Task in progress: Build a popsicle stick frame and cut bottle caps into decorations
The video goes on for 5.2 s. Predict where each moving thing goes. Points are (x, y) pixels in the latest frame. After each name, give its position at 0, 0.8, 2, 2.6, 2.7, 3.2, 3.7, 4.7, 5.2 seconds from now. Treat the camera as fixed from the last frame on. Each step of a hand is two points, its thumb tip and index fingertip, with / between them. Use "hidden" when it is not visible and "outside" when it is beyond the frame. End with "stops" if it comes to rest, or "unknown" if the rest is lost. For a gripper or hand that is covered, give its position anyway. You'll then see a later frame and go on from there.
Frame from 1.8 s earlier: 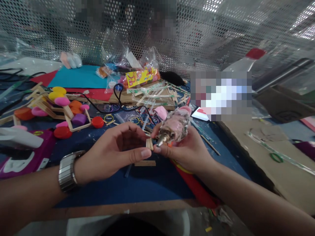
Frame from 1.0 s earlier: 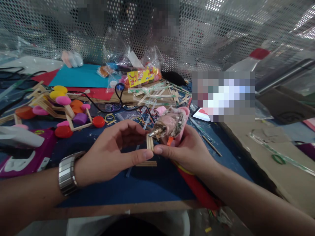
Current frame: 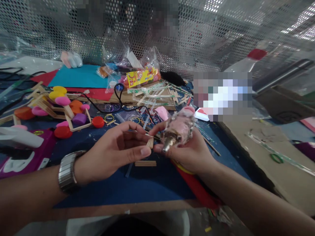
pink hot glue gun: (179, 128) (183, 132) (197, 176) (198, 178) (198, 178) (199, 185) (198, 182) (203, 190) (189, 173)
small wooden stick panel: (150, 143) (147, 136) (149, 141) (148, 141) (148, 141) (148, 143) stops
left hand: (154, 151)/(145, 136) (144, 142)/(140, 135) (144, 144)/(142, 145) (145, 145)/(141, 139) (144, 146)/(142, 140) (143, 145)/(144, 144) (142, 146)/(142, 139) (142, 141)/(146, 140) (146, 141)/(150, 141)
right hand: (149, 153)/(154, 137) (152, 141)/(163, 138) (158, 145)/(177, 158) (158, 142)/(178, 157) (158, 143)/(179, 157) (159, 148)/(178, 160) (160, 146)/(179, 158) (158, 148)/(180, 160) (159, 145)/(174, 158)

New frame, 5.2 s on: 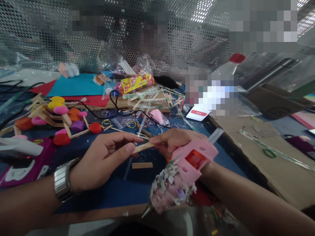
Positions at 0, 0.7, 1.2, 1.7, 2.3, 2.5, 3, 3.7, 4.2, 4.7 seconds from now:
pink hot glue gun: (181, 172) (163, 146) (166, 114) (168, 116) (169, 118) (164, 121) (182, 105) (181, 105) (173, 115) (179, 113)
small wooden stick panel: (143, 147) (138, 143) (132, 136) (137, 141) (140, 143) (142, 145) (127, 140) (122, 130) (135, 133) (132, 129)
left hand: (140, 144)/(144, 144) (144, 147)/(149, 146) (138, 137)/(134, 139) (140, 141)/(133, 142) (142, 144)/(136, 145) (144, 146)/(136, 147) (132, 134)/(128, 139) (122, 124)/(119, 128) (136, 134)/(134, 131) (135, 130)/(130, 133)
right hand: (153, 147)/(167, 158) (151, 143)/(157, 142) (148, 131)/(156, 129) (146, 145)/(149, 137) (147, 141)/(158, 137) (144, 148)/(153, 140) (161, 121)/(169, 120) (160, 119)/(168, 117) (151, 135)/(160, 129) (154, 133)/(164, 129)

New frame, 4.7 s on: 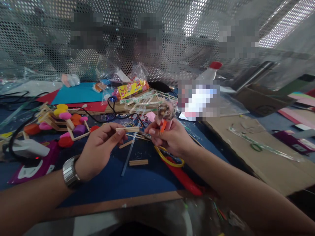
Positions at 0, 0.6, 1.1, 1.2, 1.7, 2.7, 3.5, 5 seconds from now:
pink hot glue gun: (166, 114) (177, 106) (173, 108) (172, 108) (163, 113) (163, 114) (163, 114) (161, 115)
small wooden stick panel: (127, 130) (120, 131) (124, 142) (124, 144) (117, 160) hidden hidden hidden
left hand: (130, 130)/(126, 133) (118, 123)/(117, 132) (124, 132)/(119, 143) (124, 133)/(118, 143) (133, 142)/(119, 149) (137, 151)/(137, 159) (136, 164)/(134, 158) (134, 164)/(132, 163)
right hand: (145, 132)/(155, 129) (156, 119)/(157, 114) (152, 124)/(154, 115) (151, 124)/(153, 115) (145, 131)/(149, 128) (145, 131)/(149, 123) (146, 127)/(150, 122) (142, 132)/(152, 127)

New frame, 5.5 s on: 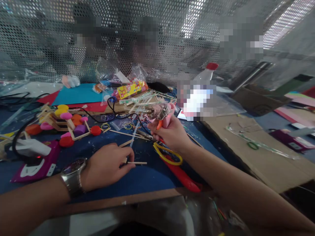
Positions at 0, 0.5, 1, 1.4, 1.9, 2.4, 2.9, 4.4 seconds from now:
pink hot glue gun: (162, 113) (162, 114) (154, 126) (157, 120) (158, 118) (159, 119) (155, 122) (151, 125)
small wooden stick panel: hidden (123, 155) (114, 142) (116, 144) (119, 146) (122, 148) (122, 151) (127, 140)
small wooden stick panel: (137, 163) (139, 156) (136, 140) (139, 135) (140, 133) (141, 133) (146, 140) (153, 146)
left hand: (133, 163)/(130, 163) (136, 157)/(131, 159) (135, 143)/(129, 147) (132, 134)/(129, 147) (128, 135)/(126, 139) (134, 134)/(135, 139) (136, 139)/(137, 145) (136, 145)/(133, 143)
right hand: (143, 126)/(154, 127) (149, 126)/(159, 126) (140, 141)/(153, 139) (141, 133)/(154, 136) (143, 130)/(155, 136) (144, 129)/(155, 133) (140, 134)/(151, 135) (139, 141)/(145, 139)

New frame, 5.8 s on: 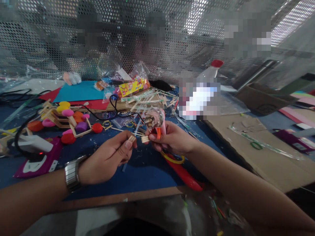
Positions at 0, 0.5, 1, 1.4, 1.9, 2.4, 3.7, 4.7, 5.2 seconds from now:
pink hot glue gun: (155, 121) (153, 130) (153, 132) (153, 132) (153, 132) (165, 124) (159, 131) (162, 119) (162, 116)
small wooden stick panel: (130, 141) (140, 153) (142, 154) (141, 155) (142, 154) (138, 152) (141, 155) (131, 144) (132, 138)
left hand: (135, 139)/(135, 152) (140, 152)/(145, 163) (141, 154)/(146, 165) (141, 155)/(146, 166) (141, 155)/(146, 166) (141, 152)/(144, 160) (143, 155)/(144, 167) (139, 138)/(132, 140) (136, 138)/(125, 137)
right hand: (146, 142)/(149, 138) (145, 153)/(152, 149) (146, 155)/(152, 150) (145, 153)/(150, 148) (146, 153)/(151, 148) (149, 150)/(156, 141) (147, 159)/(151, 150) (150, 145)/(152, 134) (150, 141)/(153, 132)

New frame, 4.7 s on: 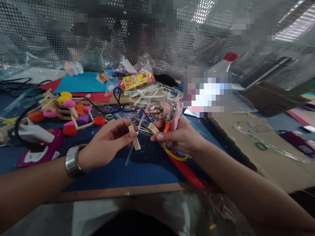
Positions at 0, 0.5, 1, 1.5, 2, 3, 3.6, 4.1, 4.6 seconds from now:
pink hot glue gun: (168, 113) (168, 110) (165, 112) (166, 113) (165, 113) (163, 116) (163, 116) (162, 116) (164, 114)
small wooden stick panel: (134, 138) (136, 131) (138, 136) (138, 135) (138, 135) (138, 136) (138, 137) (138, 137) (133, 136)
small wooden stick panel: (155, 130) (153, 133) (152, 135) (152, 134) (153, 135) (153, 137) (153, 137) (153, 137) (151, 134)
left hand: (143, 132)/(135, 134) (141, 132)/(129, 130) (141, 134)/(131, 133) (141, 135)/(131, 133) (140, 135)/(131, 133) (141, 137)/(130, 134) (142, 137)/(131, 134) (142, 138)/(131, 136) (140, 139)/(132, 132)

